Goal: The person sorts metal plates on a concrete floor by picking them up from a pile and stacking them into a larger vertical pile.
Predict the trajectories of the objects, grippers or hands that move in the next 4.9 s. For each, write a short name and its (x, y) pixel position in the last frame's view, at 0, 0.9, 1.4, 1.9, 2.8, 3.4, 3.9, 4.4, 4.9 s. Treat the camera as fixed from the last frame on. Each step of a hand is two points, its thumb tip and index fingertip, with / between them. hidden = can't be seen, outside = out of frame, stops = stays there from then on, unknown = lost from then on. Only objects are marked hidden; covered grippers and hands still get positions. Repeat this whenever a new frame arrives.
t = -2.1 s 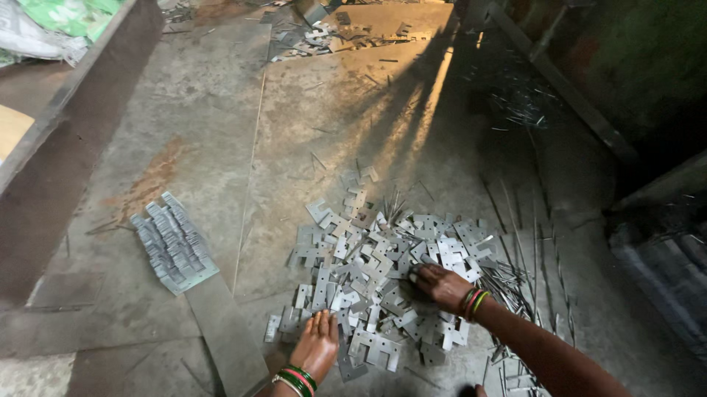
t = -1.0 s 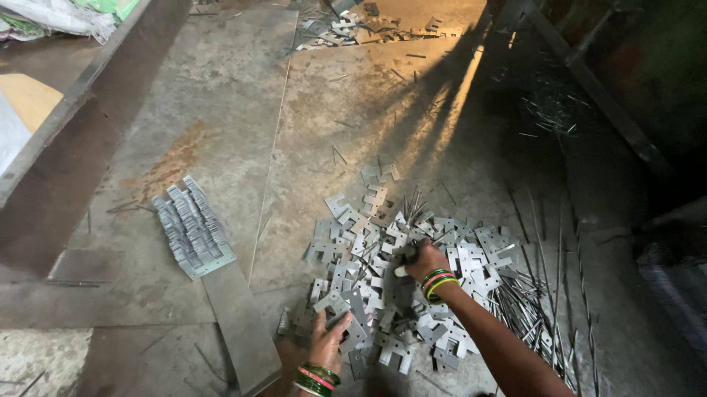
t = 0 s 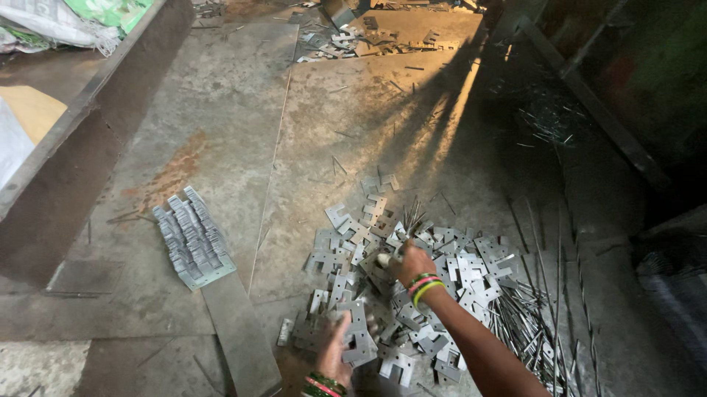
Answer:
bunch of E-shaped metal plates: (353, 333) (347, 337) (343, 342) (337, 342) (321, 340) (330, 333) (334, 334) (350, 340) (352, 330)
left hand: (346, 319)/(346, 312) (345, 329)/(348, 316) (335, 329)/(349, 322) (327, 332)/(312, 318) (300, 320)/(326, 313) (308, 323)/(330, 317) (313, 326)/(334, 321) (337, 321)/(347, 313) (339, 321)/(351, 314)
right hand: (394, 263)/(405, 251) (405, 285)/(401, 271) (383, 310)/(388, 281) (374, 297)/(363, 282) (348, 297)/(332, 284) (379, 260)/(369, 247) (403, 224)/(390, 213) (392, 236)/(377, 222) (414, 255)/(406, 246)

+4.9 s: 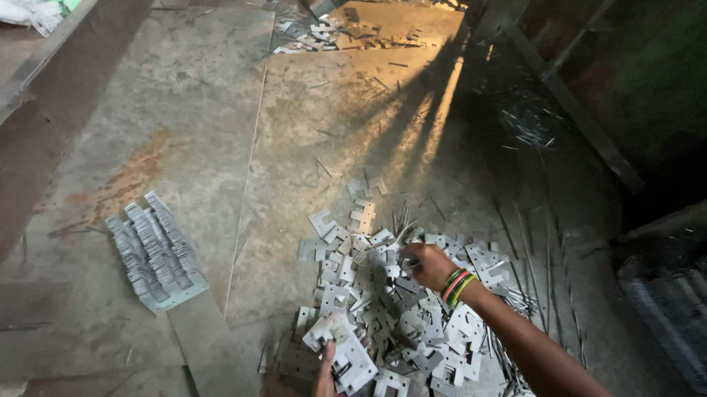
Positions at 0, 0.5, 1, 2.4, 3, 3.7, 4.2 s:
bunch of E-shaped metal plates: (342, 353) (356, 367) (361, 371) (351, 371) (348, 376) (353, 382) (357, 379)
left hand: (329, 345)/(340, 336) (341, 342)/(363, 337) (338, 344)/(360, 336) (309, 355)/(336, 339) (324, 362)/(355, 352) (315, 369)/(360, 355) (325, 362)/(362, 358)
right hand: (412, 273)/(402, 262) (431, 305)/(427, 291) (448, 294)/(439, 279) (375, 347)/(364, 346) (419, 286)/(430, 270) (435, 313)/(412, 290) (419, 332)/(396, 321)

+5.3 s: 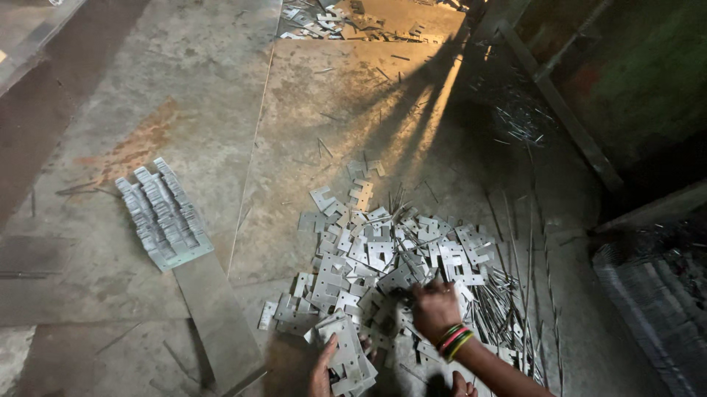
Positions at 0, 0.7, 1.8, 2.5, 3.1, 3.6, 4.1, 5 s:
bunch of E-shaped metal plates: (344, 354) (339, 355) (331, 360) (329, 362) (332, 355) (329, 359) (333, 350) (331, 353)
left hand: (328, 344)/(343, 335) (331, 359)/(343, 345) (321, 344)/(334, 333) (318, 344)/(329, 332) (315, 341)/(325, 329) (313, 345)/(323, 331) (321, 368)/(324, 338) (312, 342)/(325, 336)
right hand: (422, 304)/(413, 285) (391, 309)/(382, 303) (375, 303)/(385, 273) (400, 268)/(380, 246) (373, 267)/(365, 246) (367, 286)/(366, 267) (371, 320)/(360, 319) (345, 318)/(344, 308)

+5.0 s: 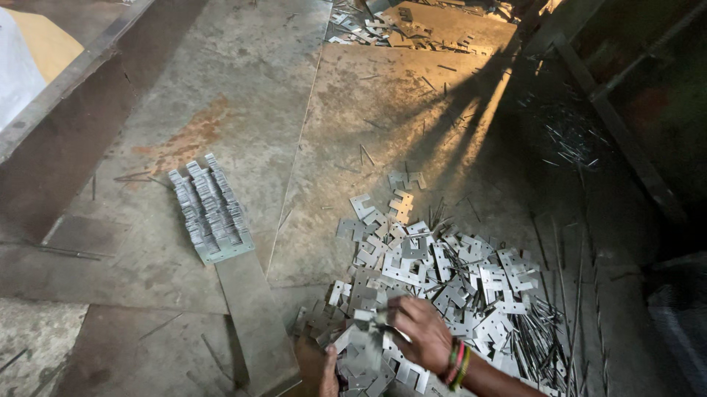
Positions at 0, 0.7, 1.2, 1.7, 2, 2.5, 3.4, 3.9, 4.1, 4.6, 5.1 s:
right hand: (383, 327)/(383, 316) (397, 301)/(376, 287) (400, 285)/(384, 277) (399, 269)/(380, 266) (386, 296)/(368, 289) (387, 311)/(370, 302) (402, 367)/(389, 358) (403, 314)/(394, 304) (411, 310)/(398, 303) (400, 330)/(380, 318) (364, 298)/(354, 289)

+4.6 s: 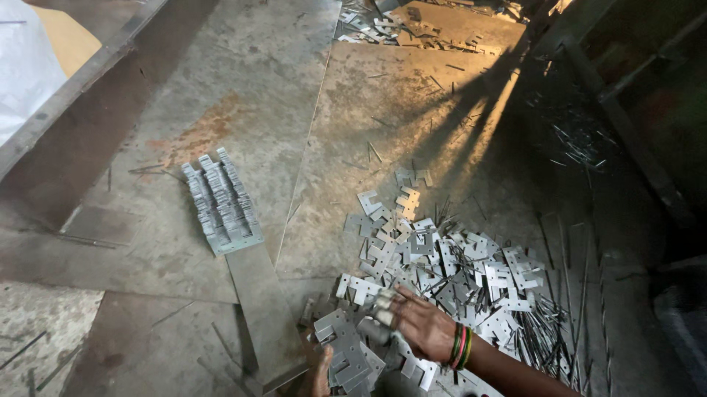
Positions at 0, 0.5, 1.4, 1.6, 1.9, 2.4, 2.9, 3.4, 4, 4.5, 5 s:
bunch of E-shaped metal plates: hidden hidden hidden hidden hidden hidden (343, 369) (359, 358) (366, 349) (362, 348) (370, 347)
right hand: (403, 324)/(384, 311) (367, 293)/(358, 284) (412, 298)/(392, 280) (410, 297)/(390, 275) (407, 293)/(403, 264) (401, 295)/(401, 279) (346, 385)/(354, 355) (376, 349)/(376, 335) (377, 343)/(381, 310) (372, 346)/(373, 324) (396, 330)/(390, 310)

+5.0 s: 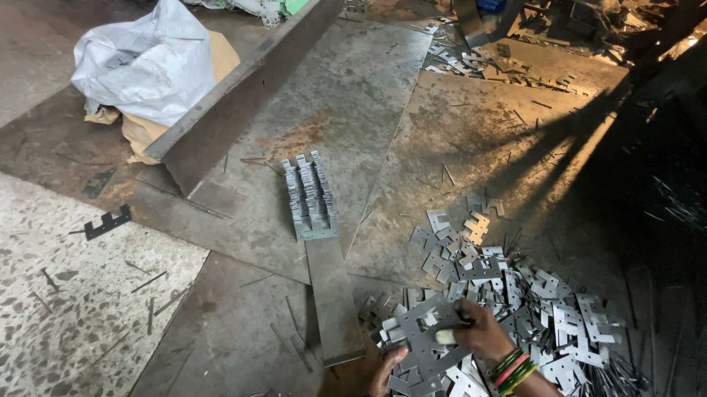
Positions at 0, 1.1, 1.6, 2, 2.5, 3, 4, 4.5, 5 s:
bunch of E-shaped metal plates: (425, 344) (393, 340) (363, 344) (357, 347) (351, 345) (351, 340) (346, 291) (344, 296) (340, 298)
left hand: (396, 373)/(399, 348) (378, 341)/(396, 333) (356, 333)/(353, 314) (349, 339)/(347, 322) (344, 341)/(338, 326) (339, 337)/(334, 321) (364, 308)/(356, 258) (351, 305)/(340, 281) (296, 276)/(319, 270)
right hand: (453, 334)/(449, 314) (427, 335)/(424, 304) (376, 353)/(369, 320) (378, 352)/(383, 331) (374, 356)/(381, 316) (393, 317)/(391, 304) (364, 315)/(388, 257) (366, 317)/(374, 262) (354, 319)/(360, 267)

